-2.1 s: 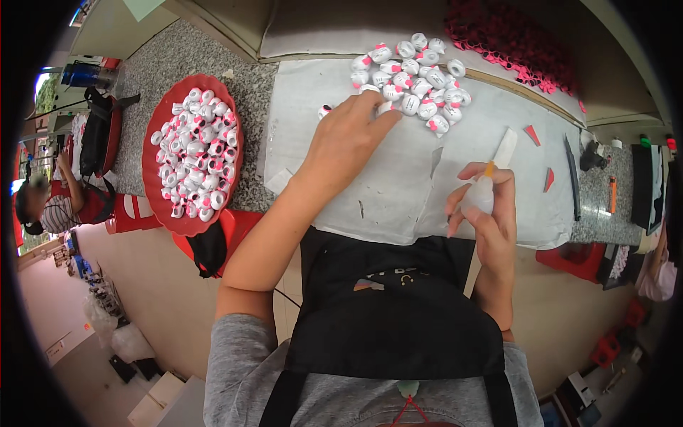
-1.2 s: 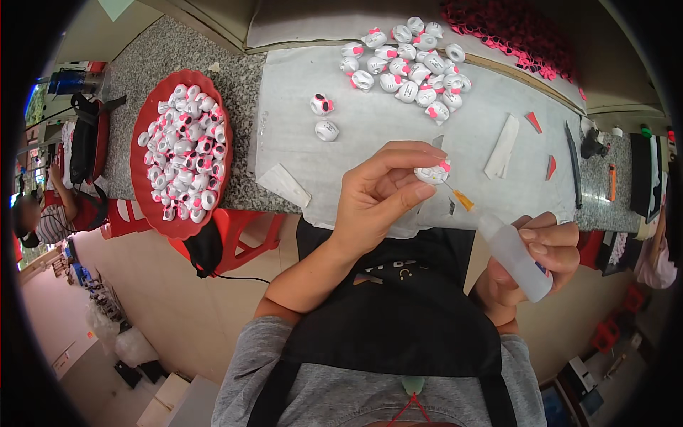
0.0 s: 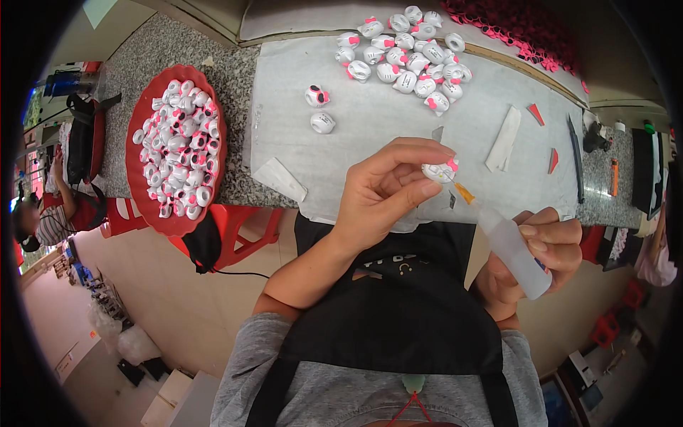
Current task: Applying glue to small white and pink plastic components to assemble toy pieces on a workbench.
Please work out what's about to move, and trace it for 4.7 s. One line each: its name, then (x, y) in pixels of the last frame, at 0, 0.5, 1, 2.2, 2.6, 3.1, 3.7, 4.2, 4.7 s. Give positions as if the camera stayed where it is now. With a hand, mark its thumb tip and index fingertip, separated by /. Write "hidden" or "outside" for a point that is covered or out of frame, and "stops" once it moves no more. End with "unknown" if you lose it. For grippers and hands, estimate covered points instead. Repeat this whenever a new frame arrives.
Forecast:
glue bottle with orange needle tip: (514, 252) (511, 251) (512, 239) (509, 178) (501, 184) (485, 190) (491, 202) (491, 198) (477, 182)
white cat toy head with pink bow: (440, 169) (441, 170) (436, 162) (423, 151) (442, 169) (444, 182) (447, 191) (450, 187) (432, 177)
tiny pink toy sunglasses: hidden hidden hidden (449, 178) (442, 177) (442, 192) hidden hidden hidden
left hand: (433, 187)/(441, 158) (438, 192)/(431, 130) (428, 181)/(427, 131) (422, 169)/(419, 133) (433, 183)/(442, 156) (431, 199)/(439, 169) (434, 203)/(439, 179) (435, 200)/(445, 172) (427, 195)/(428, 170)
right hand: (495, 260)/(534, 245) (489, 257)/(531, 243) (482, 250)/(528, 231) (460, 185)/(470, 175) (457, 184)/(465, 174) (441, 200)/(449, 163) (445, 205)/(453, 178) (450, 198)/(454, 170) (438, 187)/(438, 162)

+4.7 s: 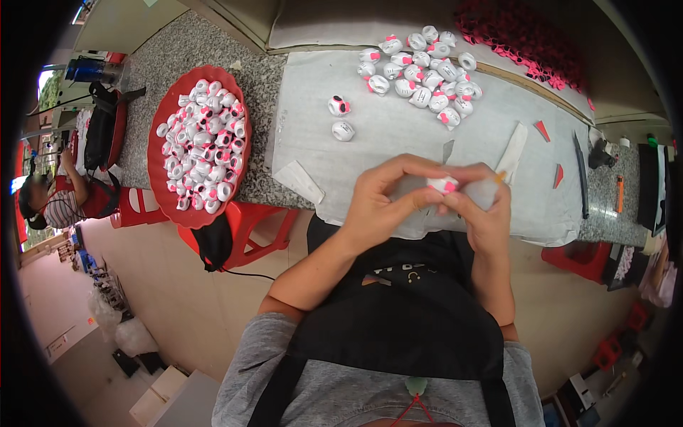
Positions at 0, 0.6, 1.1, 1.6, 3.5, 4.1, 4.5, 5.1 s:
glue bottle with orange needle tip: (483, 192) (516, 192) (533, 187) (523, 245) (507, 255) (535, 215) (504, 40) (538, 80)
white cat toy head with pink bow: (442, 185) (356, 122) stops
white cat toy head with pink bow: (448, 117) (454, 114) (443, 125) (437, 169) (446, 182) (422, 159) (391, 145) (408, 149)
left hand: (437, 202)/(439, 179) (438, 123)/(453, 105) (437, 144)/(450, 115) (436, 190)/(429, 149) (445, 203)/(445, 168) (422, 180)/(416, 143) (395, 169)/(381, 132) (407, 169)/(399, 130)
right hand: (447, 196)/(448, 173) (493, 189)/(502, 156) (531, 201)/(535, 161) (495, 264)/(543, 234) (477, 264)/(528, 248) (514, 220)/(549, 200) (491, 49)/(499, 44) (510, 71)/(511, 66)

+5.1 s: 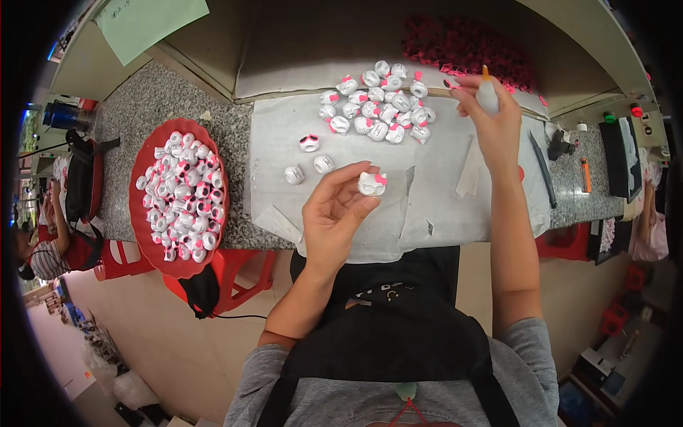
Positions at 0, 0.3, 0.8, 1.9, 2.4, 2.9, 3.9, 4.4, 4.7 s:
glue bottle with orange needle tip: (487, 94) (486, 191) (468, 208) (458, 218) (440, 203) (470, 191) (501, 255) (488, 261) (488, 262)
white cat toy head with pink bow: (372, 184) (399, 187) (413, 200) (418, 214) (400, 204) (370, 189) (319, 165) stops
white cat toy head with pink bow: (338, 125) (338, 125) (338, 125) (338, 125) (338, 125) (341, 124) (416, 198) stops
tiny pink toy sunglasses: (451, 85) (436, 194) (416, 206) hidden hidden hidden hidden hidden hidden
left hand: (375, 201)/(363, 166) (399, 206)/(392, 172) (411, 216)/(409, 188) (408, 225)/(412, 202) (394, 217)/(393, 198) (332, 143)/(334, 130) (414, 213)/(405, 180) stops
right hand: (459, 91)/(460, 85) (450, 192)/(454, 183) (427, 211)/(433, 199) (421, 225)/(421, 198) (408, 216)/(405, 191) (458, 202)/(462, 169) (481, 271)/(518, 241) (457, 281)/(502, 253) (455, 279)/(499, 252)

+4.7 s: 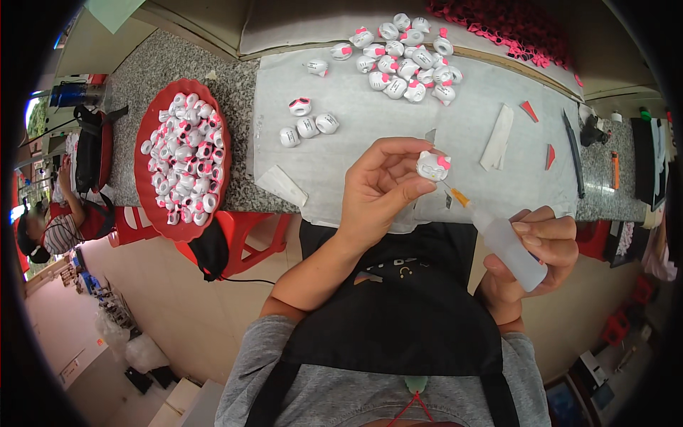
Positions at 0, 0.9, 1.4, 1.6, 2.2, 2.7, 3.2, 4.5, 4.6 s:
glue bottle with orange needle tip: (510, 251) (507, 248) (508, 239) (521, 209) (463, 32) (495, 153) (520, 184) (485, 193) (485, 193)
white cat toy head with pink bow: (433, 165) (439, 174) (435, 169) (405, 147) (350, 133) (438, 160) (439, 168) (444, 186) (444, 186)
tiny pink toy sunglasses: hidden hidden hidden hidden hidden (453, 153) (472, 175) hidden hidden
left hand: (429, 185)/(423, 144) (438, 194)/(437, 155) (432, 188)/(434, 155) (407, 172)/(400, 134) (358, 154)/(343, 118) (433, 180)/(431, 138) (436, 188)/(436, 150) (432, 197)/(438, 169) (433, 197)/(437, 171)
right hand: (470, 265)/(523, 240) (471, 261)/(525, 240) (472, 248)/(522, 231) (498, 212)/(530, 195) (454, 44)/(451, 32) (457, 156)/(459, 143) (480, 181)/(483, 174) (444, 199)/(447, 168) (444, 200)/(449, 170)

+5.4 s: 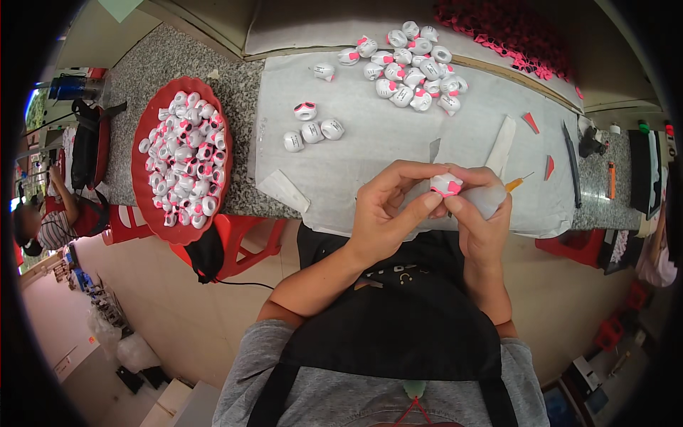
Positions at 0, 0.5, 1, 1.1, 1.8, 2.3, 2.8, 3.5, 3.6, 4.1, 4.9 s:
glue bottle with orange needle tip: (486, 199) (484, 196) (485, 196) (485, 191) (485, 203) (484, 193) (476, 214) (537, 191) (535, 191) (543, 203) (516, 204)
white cat toy head with pink bow: (445, 185) (445, 182) (446, 182) (447, 179) (446, 195) (436, 182) (423, 166) (328, 108) (328, 108) (326, 109) (323, 111)
white cat toy head with pink bow: hidden hidden hidden hidden hidden hidden hidden hidden hidden (423, 36) (457, 148)
tiny pink toy sunglasses: (442, 193) (442, 191) (443, 191) (444, 187) hidden hidden (422, 173) hidden hidden hidden hidden
narrow folded white tissue strip: (501, 148) (501, 148) (501, 148) (501, 148) (501, 148) (501, 148) (438, 171) (503, 150) stops
left hand: (437, 199)/(443, 169) (435, 193)/(438, 165) (437, 193)/(440, 165) (438, 193)/(439, 164) (437, 207)/(441, 177) (430, 193)/(430, 162) (424, 178)/(421, 150) (333, 114)/(342, 90) (337, 98)/(346, 79) (432, 36)/(428, 26) (446, 148)/(457, 132)

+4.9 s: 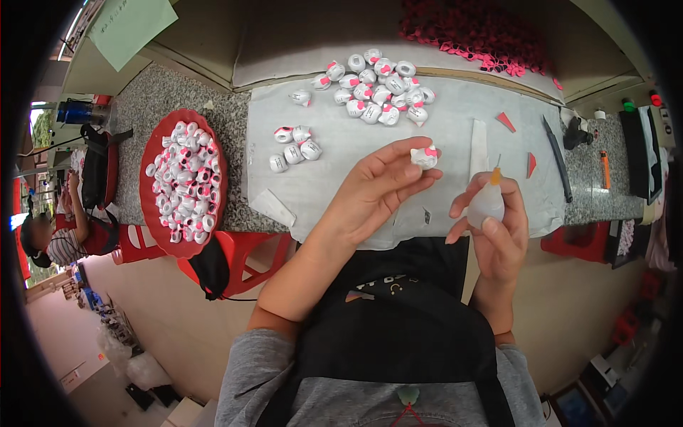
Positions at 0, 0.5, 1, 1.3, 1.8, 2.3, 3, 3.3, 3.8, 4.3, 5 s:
glue bottle with orange needle tip: (487, 204) (506, 210) (466, 259) (462, 257) (466, 253) (464, 254) (458, 256) (464, 244) (464, 62) (448, 41) (488, 180)
white cat toy head with pink bow: (425, 157) (395, 184) (397, 189) (400, 189) (399, 188) (403, 191) (405, 193) (401, 187) (338, 167) (352, 167) (436, 187)
tiny pink toy sunglasses: hidden hidden hidden hidden hidden hidden hidden hidden hidden (424, 39) (448, 175)
left hand: (411, 158)/(425, 142) (392, 202)/(395, 166) (396, 208)/(396, 168) (398, 208)/(399, 169) (397, 205)/(397, 168) (402, 211)/(402, 172) (404, 211)/(406, 176) (399, 205)/(403, 172) (344, 184)/(333, 149) (357, 185)/(348, 150) (434, 206)/(436, 167)
right hand: (491, 218)/(485, 180) (498, 220)/(523, 195) (434, 277)/(484, 249) (427, 273)/(479, 248) (430, 266)/(480, 245) (431, 268)/(480, 245) (424, 267)/(473, 244) (430, 255)/(477, 233) (447, 73)/(451, 56) (434, 49)/(434, 42) (456, 177)/(458, 174)

